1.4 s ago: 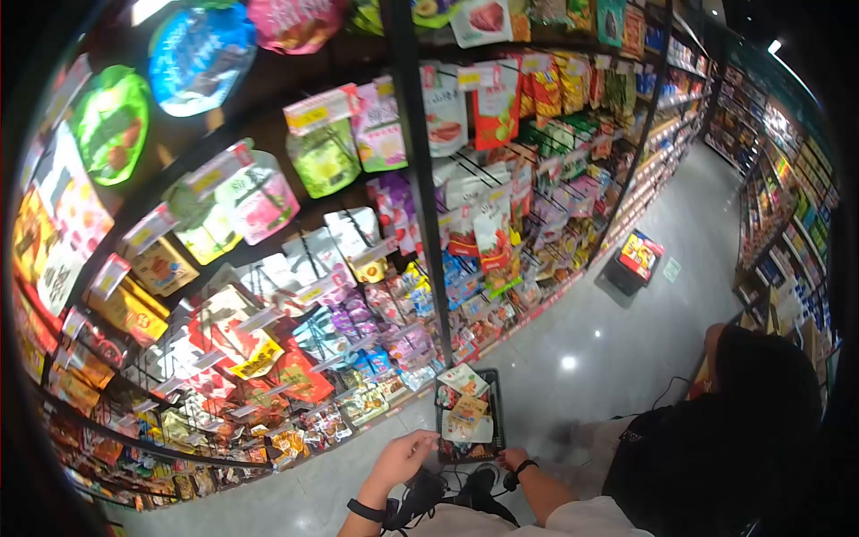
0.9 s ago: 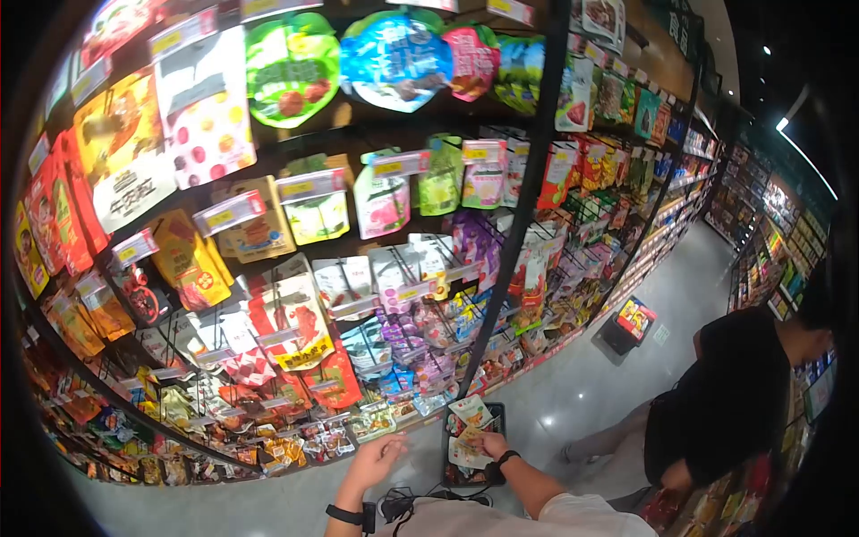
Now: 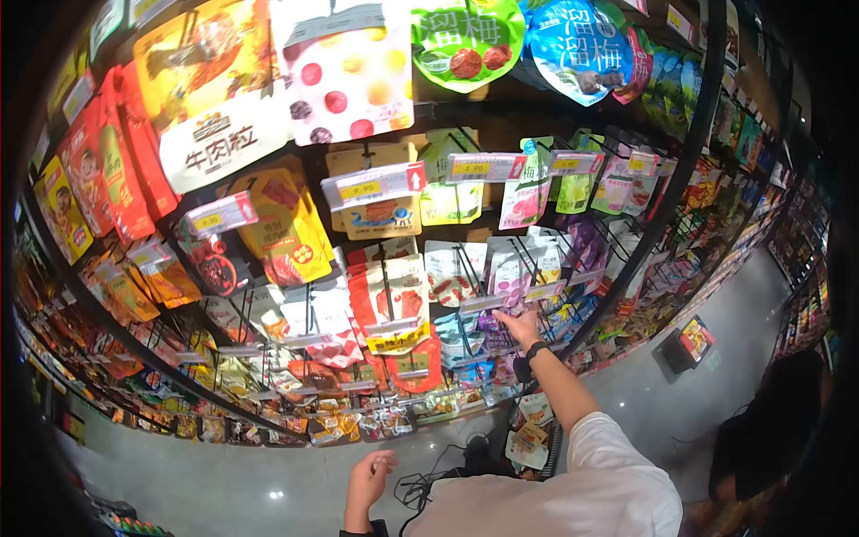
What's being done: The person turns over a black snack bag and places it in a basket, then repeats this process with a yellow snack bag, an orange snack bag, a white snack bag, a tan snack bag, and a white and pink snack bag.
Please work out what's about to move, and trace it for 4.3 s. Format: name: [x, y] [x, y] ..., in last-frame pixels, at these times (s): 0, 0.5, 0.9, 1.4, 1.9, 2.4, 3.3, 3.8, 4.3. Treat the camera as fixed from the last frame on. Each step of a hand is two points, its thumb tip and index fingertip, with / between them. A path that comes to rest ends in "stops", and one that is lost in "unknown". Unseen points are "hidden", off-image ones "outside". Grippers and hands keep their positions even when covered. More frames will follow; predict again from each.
white and pink snack bag with purple dots: [507, 279] [503, 283] [518, 299] [530, 329] [565, 396] [644, 441] [643, 415] [606, 408] [630, 473]
left hand: [386, 459]/[393, 454] [439, 387]/[445, 385] [426, 378]/[433, 375] [407, 401]/[416, 398] [513, 439]/[520, 424] [595, 468]/[598, 456] [601, 446]/[604, 426] [568, 432]/[571, 421] [582, 486]/[589, 474]
right hand: [498, 313]/[528, 300] [495, 314]/[502, 300] [513, 327]/[518, 315] [524, 361]/[536, 347] [554, 437]/[567, 413] [613, 486]/[655, 452] [609, 461]/[612, 450] [579, 454]/[582, 446] [589, 508]/[593, 501]

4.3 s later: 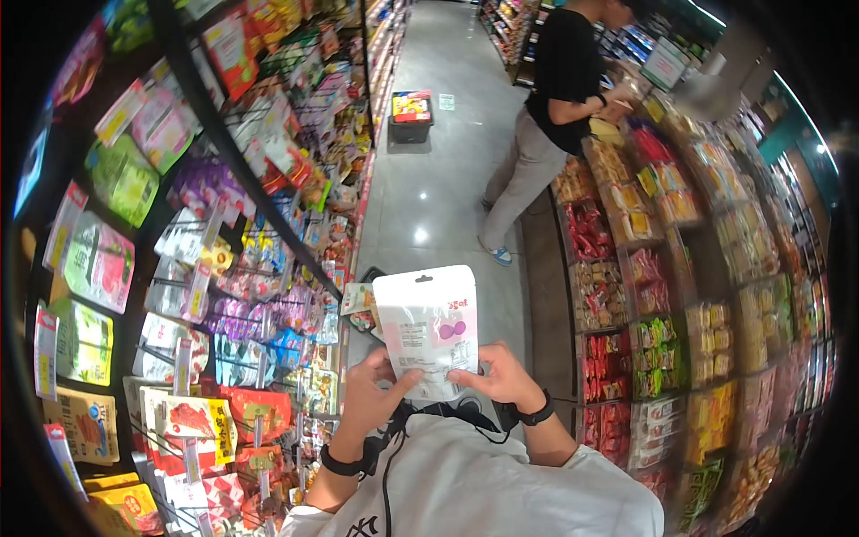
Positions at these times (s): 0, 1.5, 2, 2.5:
white and pink snack bag with purple dots: [427, 332] [554, 299] [466, 265] [455, 206]
left hand: [416, 373]/[410, 354] [546, 339]/[540, 331] [466, 310]/[462, 300] [464, 241]/[457, 242]
right hand: [450, 377]/[446, 364] [576, 341]/[567, 328] [498, 304]/[488, 294] [494, 231]/[484, 224]

